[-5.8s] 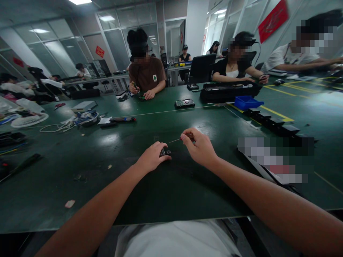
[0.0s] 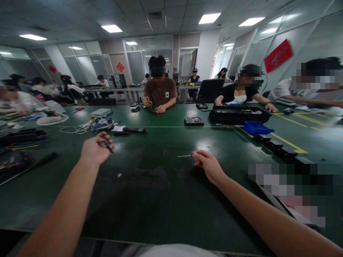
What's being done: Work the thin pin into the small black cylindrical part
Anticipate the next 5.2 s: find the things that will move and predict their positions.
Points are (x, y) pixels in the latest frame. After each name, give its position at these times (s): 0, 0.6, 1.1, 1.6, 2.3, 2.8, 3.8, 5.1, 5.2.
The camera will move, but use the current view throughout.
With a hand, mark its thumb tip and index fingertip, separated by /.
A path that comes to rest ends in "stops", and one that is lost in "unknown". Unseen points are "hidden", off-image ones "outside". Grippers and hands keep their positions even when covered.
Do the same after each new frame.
small black cylindrical part: (107, 144) (168, 158) (166, 157) (167, 157) (170, 160) stops
left hand: (105, 140)/(105, 134) (172, 165)/(173, 155) (171, 161)/(172, 151) (171, 162)/(172, 152) (173, 165)/(176, 155) stops
right hand: (193, 153)/(193, 154) (196, 149)/(194, 155) (197, 150)/(194, 153) (194, 153)/(189, 153) (190, 161)/(187, 160) (192, 157)/(188, 157) (190, 155)/(186, 153) (191, 155)/(188, 155) (192, 154)/(189, 155)

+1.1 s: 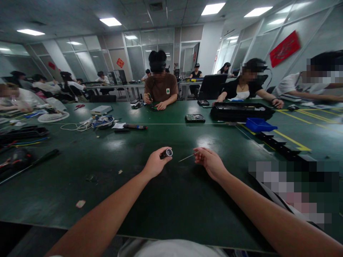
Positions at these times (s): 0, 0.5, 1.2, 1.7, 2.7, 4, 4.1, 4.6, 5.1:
thin metal pin with red handle: (188, 157) (183, 152) (184, 157) stops
small black cylindrical part: (167, 153) (167, 154) (170, 157) stops
small silver-rimmed ring cap: (169, 152) (170, 153) (173, 157) (174, 158) stops
left hand: (171, 158)/(172, 148) (171, 159)/(173, 149) (173, 162)/(176, 152) stops
right hand: (197, 148)/(194, 150) (194, 150)/(189, 150) (190, 158)/(187, 157) (192, 154)/(188, 154) (190, 152)/(186, 150) (191, 152)/(188, 152) (192, 151)/(190, 152) (195, 152)/(192, 151) (191, 152)/(189, 153)

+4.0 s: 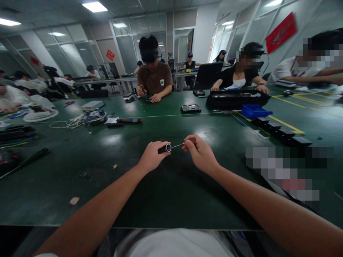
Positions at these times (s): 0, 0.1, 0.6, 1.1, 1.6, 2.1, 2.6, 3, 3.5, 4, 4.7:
small black cylindrical part: (166, 148) (166, 149) (166, 150) (167, 150) (166, 149) (166, 150) (166, 151) (166, 150) (160, 142) hidden hidden
small silver-rimmed ring cap: (168, 148) (169, 148) (169, 149) (169, 150) (169, 149) (169, 149) (170, 150) (174, 153) (174, 153) hidden hidden
left hand: (169, 153)/(171, 144) (170, 154)/(171, 144) (170, 154)/(171, 145) (169, 154)/(172, 145) (170, 154)/(172, 145) (170, 154)/(171, 145) (169, 155)/(171, 146) (169, 154)/(170, 145) (163, 144)/(164, 137) (173, 153)/(176, 151) (174, 154)/(175, 154)
right hand: (186, 141)/(184, 142) (187, 140)/(185, 141) (189, 140)/(187, 141) (186, 142)/(184, 142) (185, 142)/(183, 143) (189, 140)/(187, 141) (189, 141)/(188, 142) (191, 139)/(190, 141) (193, 137)/(191, 139) stops

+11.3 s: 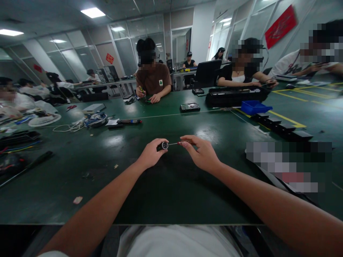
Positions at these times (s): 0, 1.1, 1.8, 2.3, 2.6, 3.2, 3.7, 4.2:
thin metal pin with red handle: (175, 143) (176, 146) (177, 146) (177, 146) (177, 146) (180, 143) (182, 139) (184, 135)
small silver-rimmed ring cap: (165, 145) (167, 148) (167, 148) (167, 148) (168, 148) (169, 146) (178, 149) (177, 147)
left hand: (166, 150)/(169, 143) (168, 152)/(170, 144) (168, 153)/(170, 145) (168, 153)/(170, 144) (168, 153)/(171, 145) (169, 151)/(172, 141) (168, 150)/(170, 141) (180, 149)/(179, 146)
right hand: (183, 143)/(179, 139) (183, 143)/(179, 140) (184, 141)/(180, 142) (184, 141)/(180, 143) (184, 140)/(182, 139) (189, 133)/(188, 139) (192, 132)/(190, 135) (196, 131)/(193, 131)

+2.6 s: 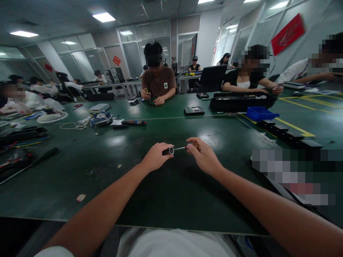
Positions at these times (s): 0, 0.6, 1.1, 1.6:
thin metal pin with red handle: (181, 148) (185, 147) (187, 142) (189, 138)
small silver-rimmed ring cap: (171, 151) (173, 149) (182, 152) (181, 150)
left hand: (172, 156)/(175, 147) (172, 153)/(176, 144) (172, 153)/(174, 144) (184, 152)/(183, 149)
right hand: (189, 144)/(186, 142) (194, 137)/(192, 142) (197, 136)/(195, 139) (201, 135)/(199, 135)

